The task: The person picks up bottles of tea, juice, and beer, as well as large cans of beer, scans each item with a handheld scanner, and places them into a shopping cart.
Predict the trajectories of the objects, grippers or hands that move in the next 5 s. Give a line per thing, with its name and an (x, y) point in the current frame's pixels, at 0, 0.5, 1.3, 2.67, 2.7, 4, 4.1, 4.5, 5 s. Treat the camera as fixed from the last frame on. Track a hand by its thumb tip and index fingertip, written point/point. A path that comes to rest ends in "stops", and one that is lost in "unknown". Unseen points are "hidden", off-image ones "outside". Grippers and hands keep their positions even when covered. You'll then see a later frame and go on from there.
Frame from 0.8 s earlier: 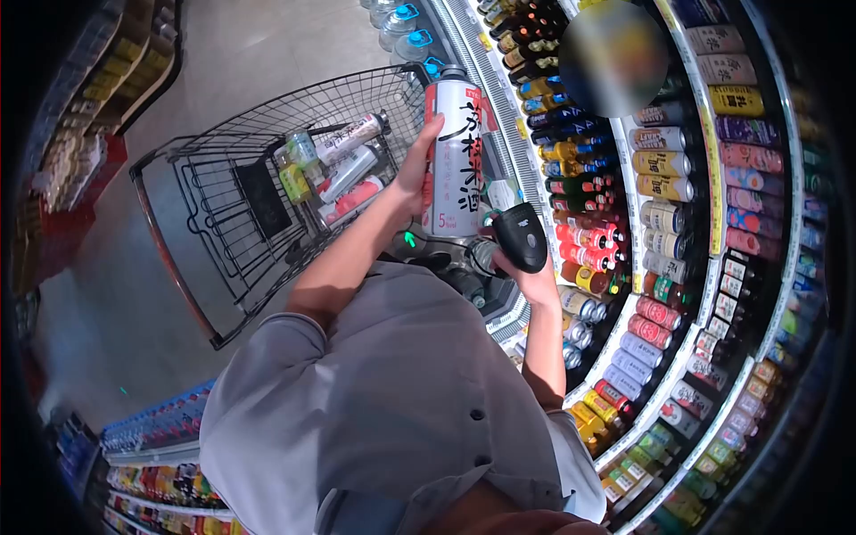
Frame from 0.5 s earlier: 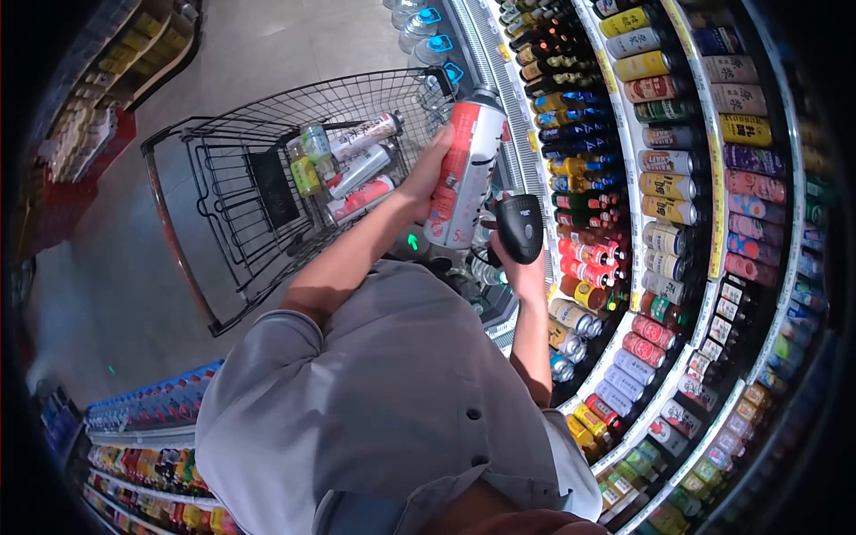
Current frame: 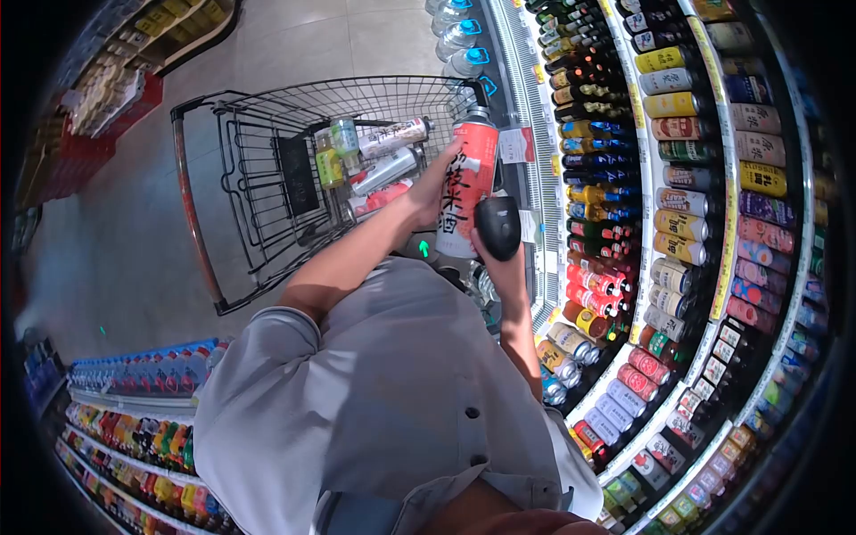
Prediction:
large red and white can: (467, 185) (447, 185) (468, 216) (377, 163) (377, 164) hidden hidden hidden hidden
black handheld barcode scanner: (498, 226) (484, 217) (503, 245) (490, 284) (490, 285) (580, 324) (581, 330) (584, 362) (573, 396)
left hand: (466, 143)/(489, 168) (453, 151)/(470, 165) (494, 205)/(491, 183) (385, 175)/(372, 150) (385, 178)/(372, 154) (484, 157)/(473, 140) (532, 161)/(528, 142) (647, 354)/(656, 351) (686, 429)/(700, 427)
right hand: (475, 233)/(481, 225) (463, 226)/(469, 213) (484, 257)/(488, 250) (484, 301)/(489, 283) (483, 302)/(489, 286) (570, 333)/(571, 331) (570, 340)/(573, 336) (575, 370)/(581, 365) (567, 398)/(567, 396)

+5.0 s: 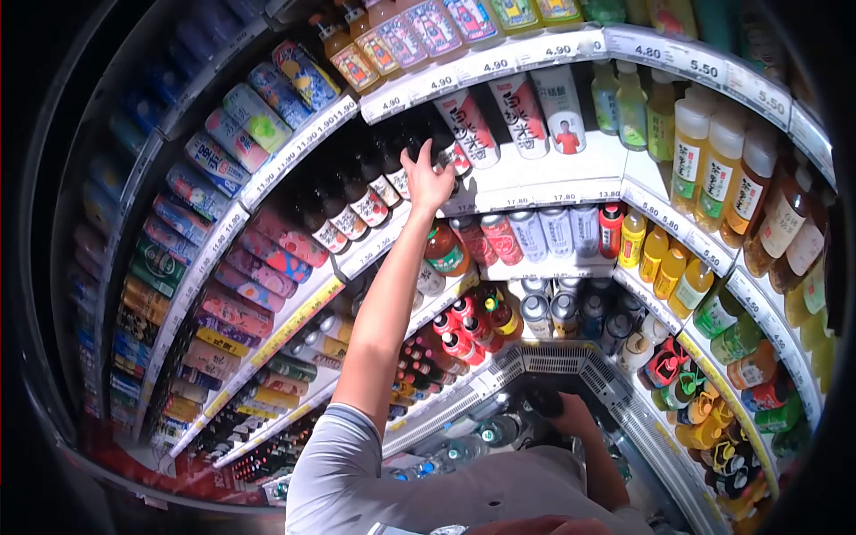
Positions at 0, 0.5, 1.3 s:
brown glass bottle with white and red label: (431, 163) (436, 179) (418, 251)
left hand: (451, 167)/(427, 143) (461, 188)/(440, 158) (429, 263)/(395, 243)

